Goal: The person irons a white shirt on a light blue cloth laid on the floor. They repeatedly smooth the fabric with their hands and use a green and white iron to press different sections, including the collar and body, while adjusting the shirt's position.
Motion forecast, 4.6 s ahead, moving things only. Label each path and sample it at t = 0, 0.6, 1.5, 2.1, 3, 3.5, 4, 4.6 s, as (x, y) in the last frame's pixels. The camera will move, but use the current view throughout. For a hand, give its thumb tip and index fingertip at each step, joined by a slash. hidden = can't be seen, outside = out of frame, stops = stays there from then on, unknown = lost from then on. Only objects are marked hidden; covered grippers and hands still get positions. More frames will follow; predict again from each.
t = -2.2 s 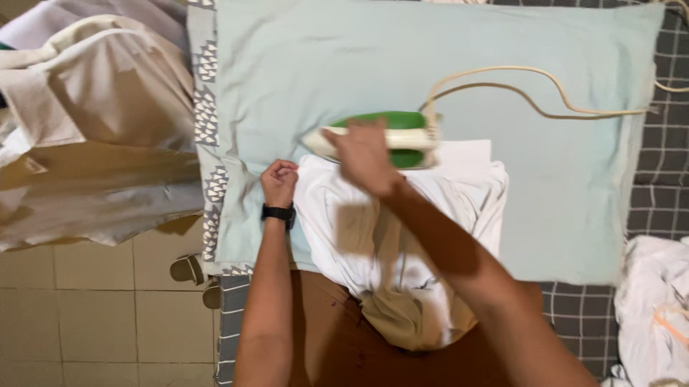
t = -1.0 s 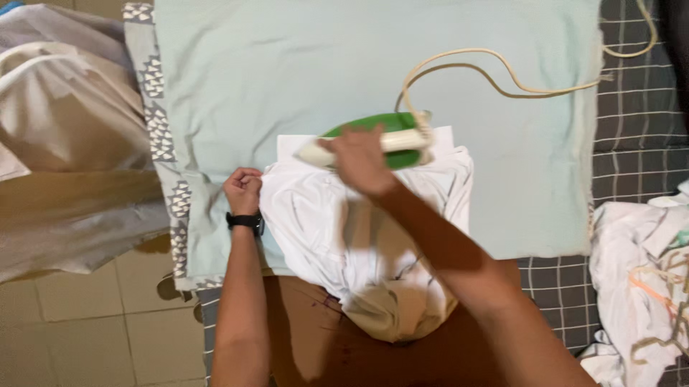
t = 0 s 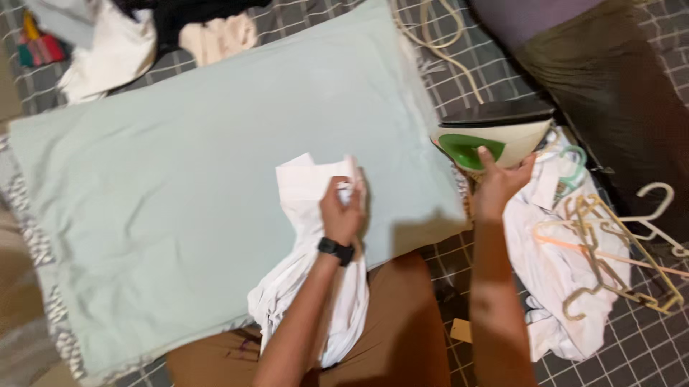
green and white iron: (493, 140) (486, 132) (495, 137) (464, 121) stops
white shirt: (312, 263) (343, 241) (337, 251) (257, 281) (196, 301) (144, 353) (259, 271) (287, 249)
left hand: (355, 185)/(350, 186) (408, 190)/(400, 190) (397, 194)/(386, 196) (155, 276)/(130, 302) (169, 279)/(179, 260) outside (123, 263)/(105, 262) (163, 250)/(129, 228)
right hand: (479, 151)/(513, 140) (456, 146)/(486, 145) (468, 150)/(514, 151) (327, 237)/(344, 199) (227, 293)/(247, 242) (355, 221)/(345, 213) (399, 149)/(407, 148) (409, 147)/(409, 133)

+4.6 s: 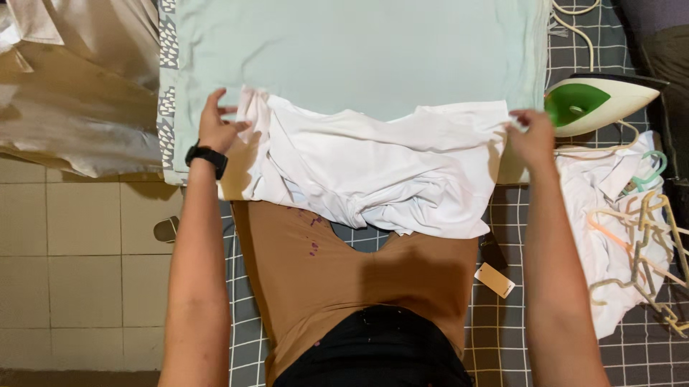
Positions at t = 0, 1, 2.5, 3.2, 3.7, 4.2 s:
white shirt: (371, 167) (414, 165) (360, 72) (349, 85) (348, 90) (365, 99)
left hand: (246, 126)/(225, 93) (360, 181)/(350, 99) (271, 98)/(274, 97) (197, 116)/(200, 93) (160, 113)/(166, 95) (287, 123)/(294, 125)
right hand: (506, 128)/(513, 115) (382, 160)/(395, 148) (403, 129)/(439, 95) (383, 114)/(390, 88) (526, 36)/(537, 6) (394, 118)/(422, 126)

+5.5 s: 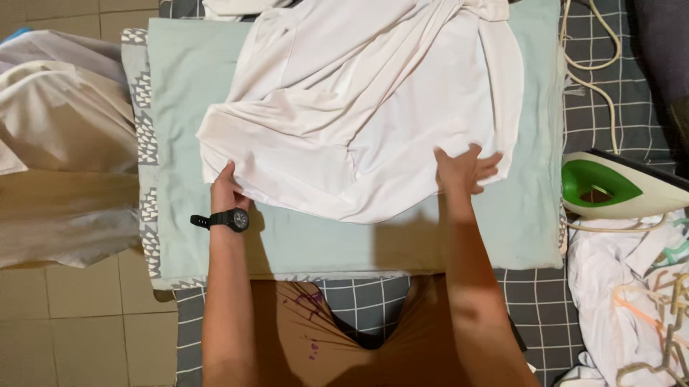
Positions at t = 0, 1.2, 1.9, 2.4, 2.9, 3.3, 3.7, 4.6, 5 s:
green and white iron: (619, 186) (619, 186) (619, 186) (619, 186) (619, 186) (619, 186) (619, 186) (428, 215) (333, 213)
white shirt: (366, 102) (362, 113) (371, 144) (373, 139) (374, 121) (375, 127) (368, 129) (365, 148) (348, 141)
left hand: (234, 161)/(241, 155) (241, 160)/(242, 167) (226, 197)/(228, 192) (333, 108)/(320, 79) (346, 76)/(340, 51) (336, 143)/(343, 115) (411, 208)/(412, 176) (210, 185)/(207, 188) (200, 191)/(198, 187)
right hand: (439, 148)/(477, 145) (497, 209)/(517, 209) (492, 242)/(515, 231) (494, 154)/(524, 131) (507, 125)/(518, 111) (460, 206)/(476, 183) (552, 218)/(612, 233) (419, 225)/(407, 198) (328, 215)/(312, 196)

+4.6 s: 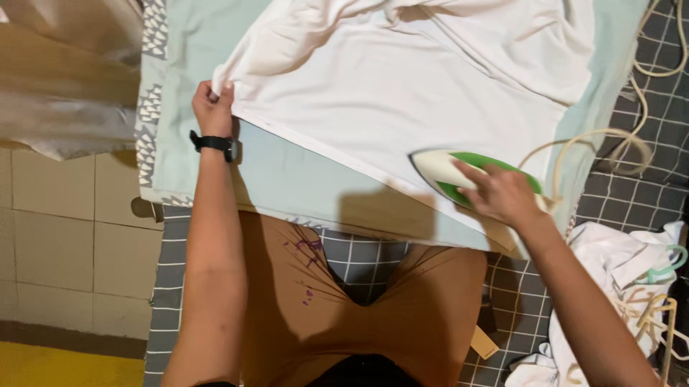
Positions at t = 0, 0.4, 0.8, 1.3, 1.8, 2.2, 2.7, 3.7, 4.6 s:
green and white iron: (476, 181) (384, 150) (387, 154) (349, 148) (381, 161) (398, 178) (480, 216) (455, 162) (451, 109)
white shirt: (415, 91) (403, 76) (409, 64) (409, 68) (395, 87) (386, 88) (377, 86) (389, 73) (413, 43)
left hand: (230, 82)/(225, 85) (218, 86)/(215, 81) (236, 95)/(231, 98) (240, 98)/(237, 98) (230, 97)/(228, 98) (239, 100)/(231, 96) (225, 89)/(225, 85) (216, 90)/(222, 85) (378, 69)/(389, 31)
right hand: (455, 189)/(451, 157) (366, 153)/(353, 127) (368, 166)/(354, 138) (326, 154)/(318, 124) (366, 165)/(361, 142) (384, 179)/(374, 161) (459, 225)/(454, 196) (435, 161)/(436, 135) (435, 109)/(442, 79)

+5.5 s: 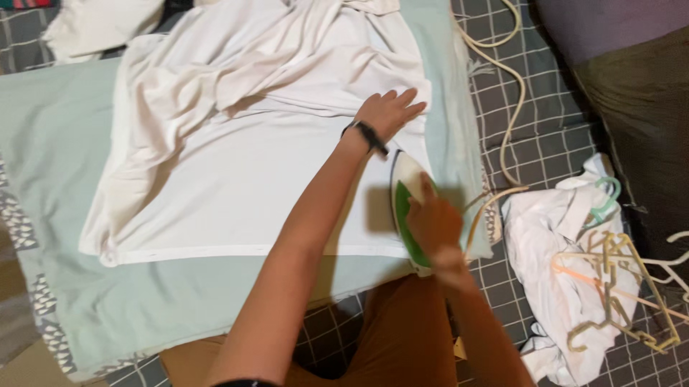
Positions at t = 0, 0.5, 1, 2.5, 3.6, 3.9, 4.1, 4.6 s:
green and white iron: (415, 210) (414, 210) (423, 210) (286, 172) (276, 184) (194, 151) (213, 171) (176, 161)
white shirt: (269, 129) (271, 130) (278, 126) (272, 138) (289, 109) (280, 105) (275, 102) (259, 112)
left hand: (404, 121)/(411, 112) (419, 92)/(417, 92) (356, 73)/(359, 60) (169, 155)/(143, 152) (150, 146)/(144, 136) (115, 154)/(98, 133) (120, 179)/(125, 179) (99, 184)/(108, 187)
right hand: (410, 199)/(423, 171) (409, 194)/(418, 167) (421, 191)/(427, 165) (269, 177)/(243, 158) (256, 191)/(230, 171) (169, 161)/(147, 140) (189, 177)/(164, 153) (157, 165)/(130, 144)

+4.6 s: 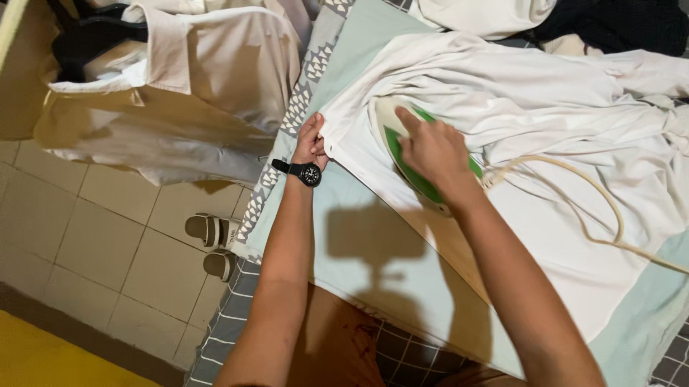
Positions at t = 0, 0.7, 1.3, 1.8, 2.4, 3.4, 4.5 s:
green and white iron: (422, 151) (420, 159) (401, 155) (448, 197) (462, 214) (377, 177) (460, 276)
white shirt: (517, 161) (514, 154) (513, 154) (518, 150) (503, 161) (485, 157) (456, 174)
left hand: (317, 115)/(320, 122) (327, 121)/(321, 113) (315, 136)/(315, 127) (316, 136)/(318, 136) (307, 137)/(307, 137) (390, 219)/(367, 215) (453, 319)/(451, 319)
right hand: (406, 143)/(400, 114) (404, 158)/(394, 130) (383, 156)/(370, 132) (423, 199)/(410, 172) (437, 211)/(422, 185) (366, 169)/(355, 140) (439, 270)/(431, 239)

